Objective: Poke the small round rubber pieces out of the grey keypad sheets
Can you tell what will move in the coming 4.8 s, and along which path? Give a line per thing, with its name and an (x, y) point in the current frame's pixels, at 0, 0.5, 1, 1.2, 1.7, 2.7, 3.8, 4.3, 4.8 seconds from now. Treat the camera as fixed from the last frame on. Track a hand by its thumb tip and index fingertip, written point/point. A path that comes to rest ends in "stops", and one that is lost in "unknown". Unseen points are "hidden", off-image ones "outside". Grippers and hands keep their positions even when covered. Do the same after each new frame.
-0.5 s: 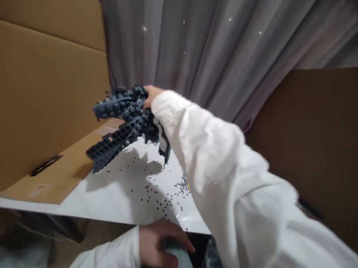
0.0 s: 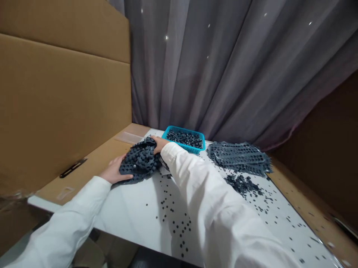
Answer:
white paper slip: (176, 158) (171, 162) (176, 162) (177, 158) (197, 220) outside outside outside hidden
left hand: (131, 175)/(128, 156) (141, 168)/(141, 151) (167, 169)/(170, 168) (166, 164)/(166, 163) (188, 218)/(188, 207) outside outside outside unknown
right hand: (153, 156)/(148, 138) (179, 155)/(178, 140) (189, 166)/(183, 157) (190, 155)/(187, 156) (211, 264)/(205, 255) outside unknown

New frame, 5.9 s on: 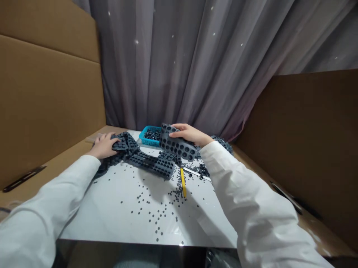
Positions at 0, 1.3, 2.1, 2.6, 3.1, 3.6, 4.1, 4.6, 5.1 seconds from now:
bunch of grey keypad sheets: (120, 148) (118, 150) (125, 153) (120, 143) (116, 143) (110, 143) stops
grey keypad sheet with three white dots: (178, 144) (167, 196) (165, 201) stops
small dark rubber button: hidden hidden hidden hidden (160, 153) (167, 153) (170, 173) (169, 174) (175, 174)
left hand: (118, 152)/(120, 143) (164, 155)/(162, 151) (120, 158)/(125, 150) (98, 143)/(108, 137) unknown
right hand: (170, 135)/(166, 132) (176, 152)/(179, 151) (158, 158)/(157, 154) (142, 155)/(137, 151) (161, 153)/(161, 150) (163, 153)/(162, 154) (173, 175)/(174, 172) (173, 172)/(175, 173) (177, 169)/(177, 173)

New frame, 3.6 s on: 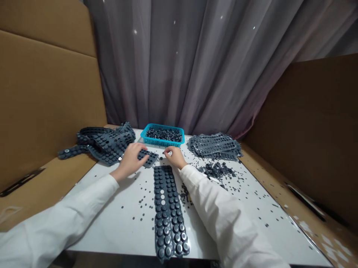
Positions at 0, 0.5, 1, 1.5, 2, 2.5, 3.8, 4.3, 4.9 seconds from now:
flat yellow tool: (190, 171) (190, 171) (190, 171) (190, 171) (190, 171) (190, 171) (192, 177) (203, 176) (187, 180)
thin white poking stick: (206, 175) (206, 175) (206, 175) (206, 175) (206, 175) (206, 175) (206, 175) (206, 175) (208, 165)
small dark rubber button: (170, 153) (174, 177) (173, 177) (178, 177) (181, 173) (182, 169) hidden hidden hidden
small dark rubber button: hidden (165, 157) (165, 157) (161, 155) (173, 160) (179, 170) hidden hidden hidden
left hand: (147, 154)/(147, 150) (173, 177)/(175, 174) (169, 178)/(170, 174) (164, 158)/(163, 157) (174, 156)/(172, 161) (179, 167)/(177, 169) outside unknown
right hand: (166, 153)/(164, 154) (177, 180)/(178, 176) (177, 176)/(178, 176) (181, 172)/(182, 176) (183, 170)/(184, 173) (183, 170)/(187, 170) (191, 173)/(189, 174) (195, 166)/(190, 158) (192, 172)/(185, 169)

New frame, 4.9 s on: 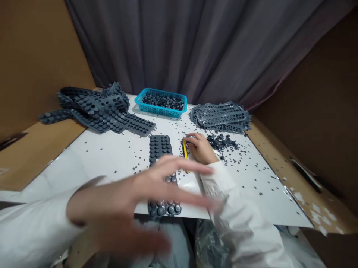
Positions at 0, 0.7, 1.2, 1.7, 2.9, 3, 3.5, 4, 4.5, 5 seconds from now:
grey keypad sheet with three white dots: (162, 160) (163, 158) (166, 148) stops
thin white poking stick: (213, 134) (216, 125) (222, 140) (209, 180) (206, 193) (206, 173) (228, 154) (214, 161) (237, 153) (206, 168)
left hand: (160, 168)/(166, 152) (170, 127)/(167, 125) (171, 144)/(169, 144) (171, 209)/(178, 187) (168, 207)/(179, 188) (168, 206)/(180, 188) (168, 204)/(179, 191) stops
right hand: (191, 143)/(184, 140) (214, 131)/(209, 123) (202, 133)/(195, 131) (183, 177)/(180, 175) (183, 168)/(180, 167) (190, 160)/(187, 159) (204, 154)/(203, 156) (197, 173)/(196, 173) (211, 148)/(211, 151) (184, 161)/(181, 160)

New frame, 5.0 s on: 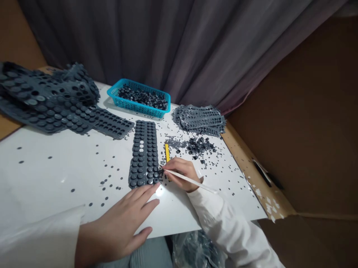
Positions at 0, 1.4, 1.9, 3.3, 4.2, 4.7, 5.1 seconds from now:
thin white poking stick: (190, 180) (187, 183) (185, 176) (182, 164) (179, 159) (181, 151) (180, 155)
left hand: (144, 222)/(159, 204) (144, 227)/(161, 205) (144, 227)/(159, 204) stops
right hand: (166, 170)/(163, 169) (163, 179)/(160, 176) (168, 162)/(163, 160) (165, 152)/(161, 151) (160, 155)/(158, 153) (166, 142)/(163, 142) (159, 149)/(158, 149)

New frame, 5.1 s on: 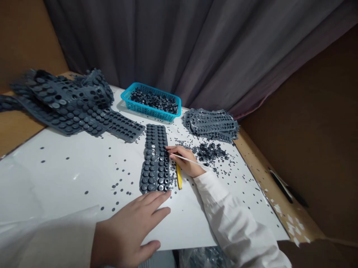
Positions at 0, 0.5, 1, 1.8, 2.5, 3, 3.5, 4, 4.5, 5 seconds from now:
grey keypad sheet with three white dots: (156, 157) (156, 157) (157, 163) (154, 167) (155, 170) stops
thin white poking stick: (192, 162) (192, 159) (192, 157) (191, 162) (188, 163) (186, 167) (188, 162) (189, 163) (186, 163) (186, 155)
left hand: (153, 241)/(170, 213) (157, 225)/(169, 208) (156, 193)/(153, 199) (154, 204)/(151, 206) (155, 205)/(153, 209) (154, 205)/(152, 209) (154, 206)/(151, 211) stops
right hand: (171, 155)/(169, 155) (177, 146)/(175, 145) (174, 152)/(172, 151) (171, 160)/(169, 159) (173, 152)/(169, 150) (170, 154)/(166, 154) (169, 158)/(167, 157) (174, 148)/(170, 147) (168, 152)/(164, 152) (167, 151)/(165, 150)

